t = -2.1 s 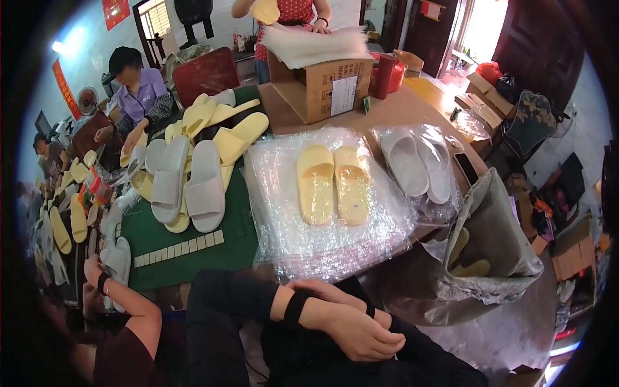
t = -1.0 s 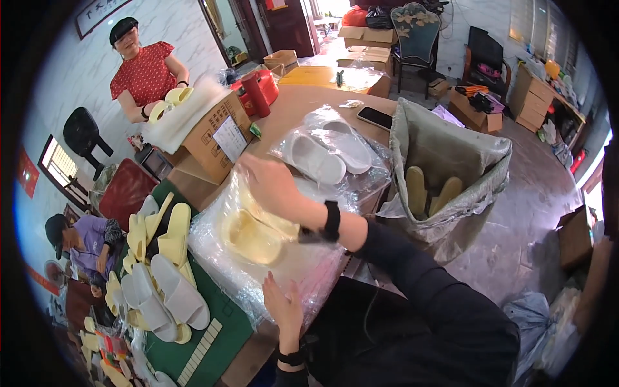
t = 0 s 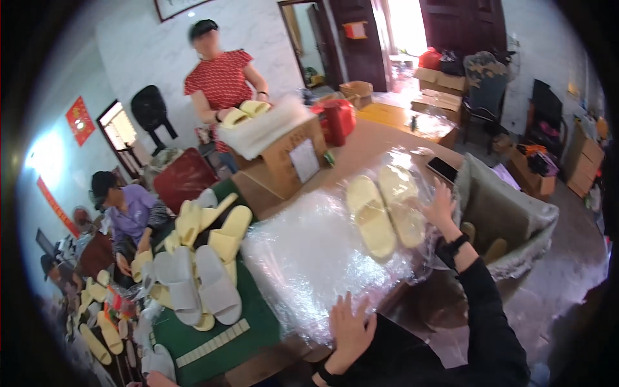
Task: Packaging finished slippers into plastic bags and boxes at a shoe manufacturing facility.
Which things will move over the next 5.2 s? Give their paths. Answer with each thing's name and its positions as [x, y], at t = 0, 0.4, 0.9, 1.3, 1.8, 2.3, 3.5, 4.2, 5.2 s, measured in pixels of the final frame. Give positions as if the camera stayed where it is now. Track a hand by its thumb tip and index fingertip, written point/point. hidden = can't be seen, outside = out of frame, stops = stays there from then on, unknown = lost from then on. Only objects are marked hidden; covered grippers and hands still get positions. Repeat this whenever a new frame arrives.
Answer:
bagged pair of yellow slippers: [387, 210] [387, 210] [390, 212] [392, 211] [388, 209] [399, 201] [511, 242] [489, 219] hidden
bagged pair of grey slippers: [395, 194] [395, 194] [419, 184] [420, 184] [418, 184] [427, 224] [524, 255] [498, 230] hidden
left hand: [374, 315]/[366, 297] [391, 330]/[393, 309] [203, 326]/[217, 279] [200, 328]/[216, 267] outside/[372, 380] [383, 328]/[379, 301] [454, 284]/[456, 282] [462, 288]/[462, 288] outside/[424, 371]
right hand: [413, 204]/[436, 177] [413, 205]/[438, 181] [414, 207]/[435, 188] [415, 205]/[434, 188] [411, 205]/[429, 187] [422, 186]/[429, 185] [538, 247]/[530, 241] [505, 226]/[500, 222] [367, 300]/[357, 288]

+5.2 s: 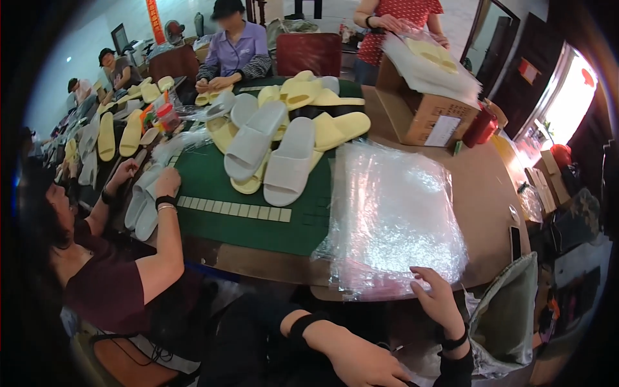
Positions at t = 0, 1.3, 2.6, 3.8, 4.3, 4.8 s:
pair of grey slippers: [272, 151] [287, 166] [392, 206] [399, 202] [403, 200] [395, 314]
left hand: outside/[400, 381] [298, 163]/[280, 166] [368, 265]/[370, 253] [376, 277]/[387, 259] [369, 273]/[381, 258] [374, 266]/[377, 250]
right hand: [414, 286]/[415, 269] [349, 272]/[352, 251] [360, 280]/[359, 271] [386, 208]/[391, 191] [398, 216]/[404, 206] [413, 336]/[403, 315]

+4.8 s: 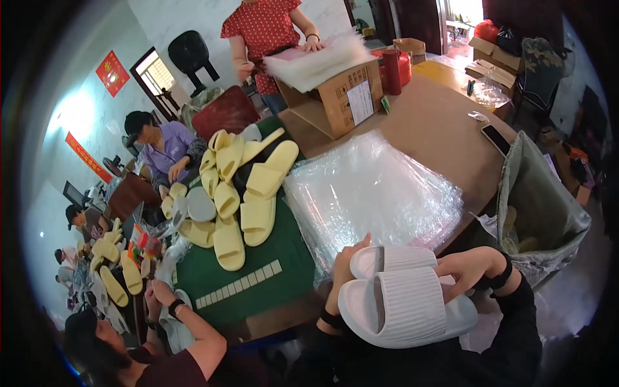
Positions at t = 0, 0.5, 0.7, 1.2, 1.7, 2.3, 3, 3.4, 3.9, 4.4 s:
pair of grey slippers: [404, 295] [422, 271] [429, 254] [406, 251] [408, 249] [415, 256] [389, 218] [375, 215] [368, 226] [363, 225]
clear plastic bag: [372, 198] [372, 198] [372, 198] [372, 198] [372, 198] [374, 201] [383, 184] [373, 198] [369, 210] [364, 210]
left hand: [377, 259]/[371, 244] [369, 245]/[368, 228] [378, 247]/[374, 228] [384, 245]/[383, 222] [366, 246]/[367, 225] [381, 255]/[387, 235] [370, 251]/[349, 235] [358, 253]/[348, 239] [343, 261]/[355, 246] [368, 262]/[363, 249]
right hand: [439, 302]/[417, 290] [442, 278]/[443, 269] [438, 267]/[444, 260] [421, 268]/[430, 258] [418, 266]/[426, 256] [413, 269]/[420, 259] [379, 239]/[390, 224] [362, 226]/[372, 206] [395, 246]/[395, 222] [394, 270]/[393, 235]

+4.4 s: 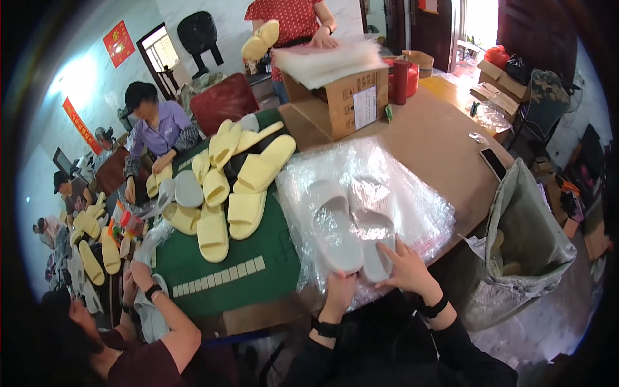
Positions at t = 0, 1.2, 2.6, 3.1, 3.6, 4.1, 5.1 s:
pair of grey slippers: [356, 230] [359, 203] [359, 203] [359, 203] [373, 220] [375, 207] [430, 170]
clear plastic bag: [353, 215] [355, 209] [355, 210] [363, 210] [370, 219] [376, 208] [431, 172]
left hand: [353, 268]/[350, 254] [362, 270]/[366, 261] [366, 271]/[371, 261] [366, 267]/[371, 262] [394, 284]/[400, 269] [364, 276]/[365, 257] [366, 279]/[365, 260]
right hand: [379, 279]/[383, 244] [358, 276]/[359, 275] [364, 262]/[370, 246] [376, 269]/[379, 271] [400, 247]/[381, 247] [411, 225]/[401, 222] [454, 193]/[448, 192]

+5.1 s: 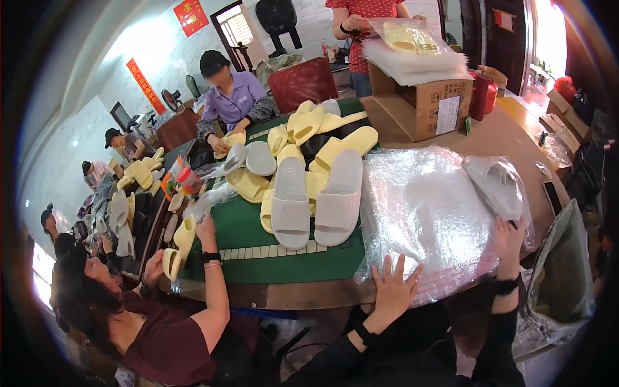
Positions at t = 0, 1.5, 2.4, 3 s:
pair of grey slippers: [315, 199] [328, 218] [366, 201] [428, 221]
left hand: [417, 283]/[422, 264] [331, 234]/[325, 213] [349, 200]/[355, 199] [431, 208]/[430, 197]
right hand: [514, 217]/[508, 215] [408, 271]/[411, 253] [407, 271]/[412, 253] [405, 273]/[409, 262]

